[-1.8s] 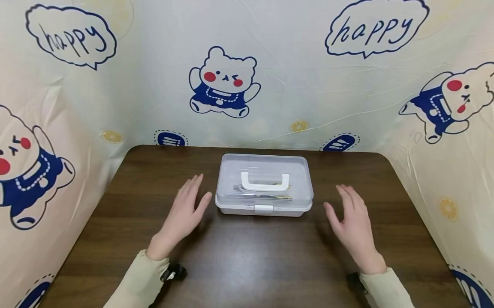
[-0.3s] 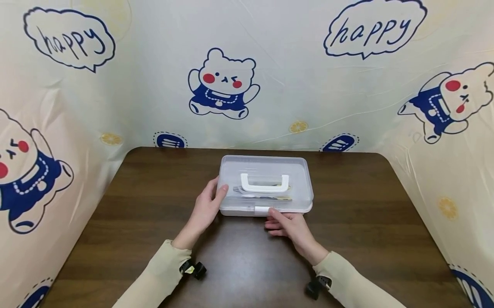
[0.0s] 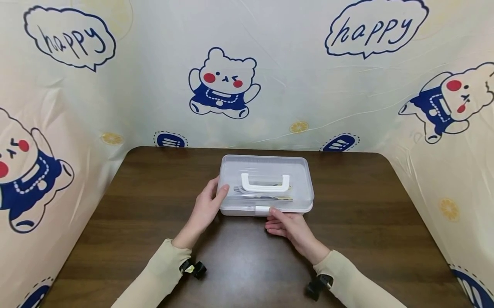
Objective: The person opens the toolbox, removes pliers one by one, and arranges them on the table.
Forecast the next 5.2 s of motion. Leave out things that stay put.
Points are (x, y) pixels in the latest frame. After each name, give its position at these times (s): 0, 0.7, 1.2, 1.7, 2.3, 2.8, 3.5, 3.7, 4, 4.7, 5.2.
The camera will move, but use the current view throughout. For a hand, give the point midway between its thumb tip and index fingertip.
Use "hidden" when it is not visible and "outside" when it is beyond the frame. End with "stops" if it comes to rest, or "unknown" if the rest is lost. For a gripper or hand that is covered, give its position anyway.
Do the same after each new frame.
white plastic toolbox with clear lid: (266, 187) (266, 186) (265, 187) (266, 186) (266, 186) (265, 186) (265, 187) (264, 188) (265, 193) (264, 202) (265, 197)
left hand: (218, 181) (217, 181) (216, 182) (215, 183) (215, 183) (215, 184) (216, 194) (215, 195) (214, 201) (208, 185) (209, 161)
right hand: (262, 215) (261, 213) (262, 216) (265, 231) (261, 227) (276, 223) (297, 196) (299, 199) (303, 206) (313, 190) (312, 165)

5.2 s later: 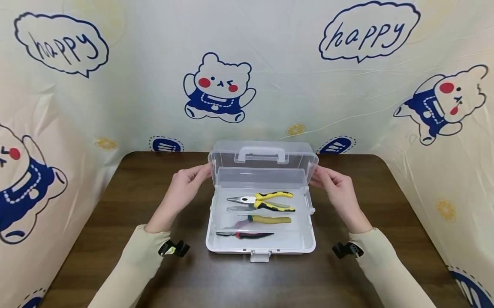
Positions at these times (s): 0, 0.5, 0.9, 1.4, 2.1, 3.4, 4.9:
yellow and black needle-nose pliers: (262, 201) (262, 201) (262, 201) (262, 201) (262, 201) (259, 165) (266, 157)
left hand: (205, 166) (209, 172) (209, 173) (210, 177) (206, 190) (206, 209) (207, 210)
right hand: (308, 168) (298, 171) (293, 171) (292, 177) (298, 180) (257, 163) (259, 161)

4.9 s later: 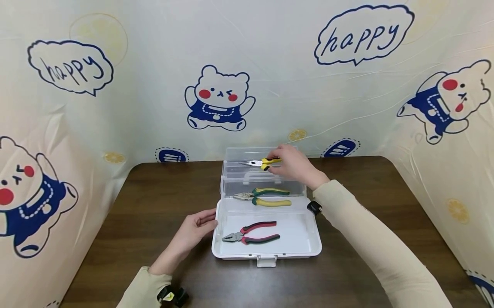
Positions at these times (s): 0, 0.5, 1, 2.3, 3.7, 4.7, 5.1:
yellow and black needle-nose pliers: (266, 163) (295, 165) (338, 178) (387, 202) hidden (390, 204) (390, 204)
right hand: (261, 166) (291, 167) (334, 182) (385, 203) (343, 185) (275, 194) (265, 196)

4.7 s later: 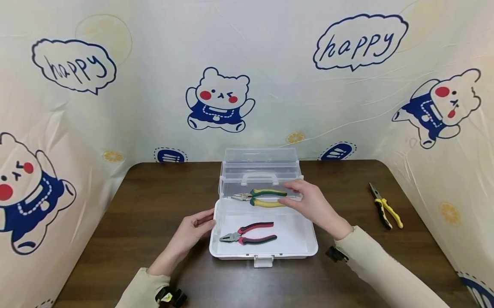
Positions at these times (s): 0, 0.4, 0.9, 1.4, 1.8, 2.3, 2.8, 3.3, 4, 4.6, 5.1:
green and yellow pliers: (259, 198) (259, 198) (259, 197) (259, 198) (263, 196) (289, 193) (332, 196) (354, 198) (354, 201) stops
right hand: (273, 194) (263, 197) (258, 198) (257, 199) (261, 198) (289, 196) (330, 202) (351, 204) (353, 207) (355, 208) (351, 201)

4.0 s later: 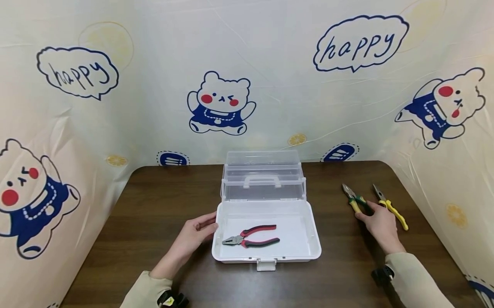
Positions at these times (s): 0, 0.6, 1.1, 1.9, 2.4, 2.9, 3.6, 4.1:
right hand: (357, 208) (358, 210) (354, 203) (292, 201) (254, 228) (244, 241) (245, 243) (254, 241)

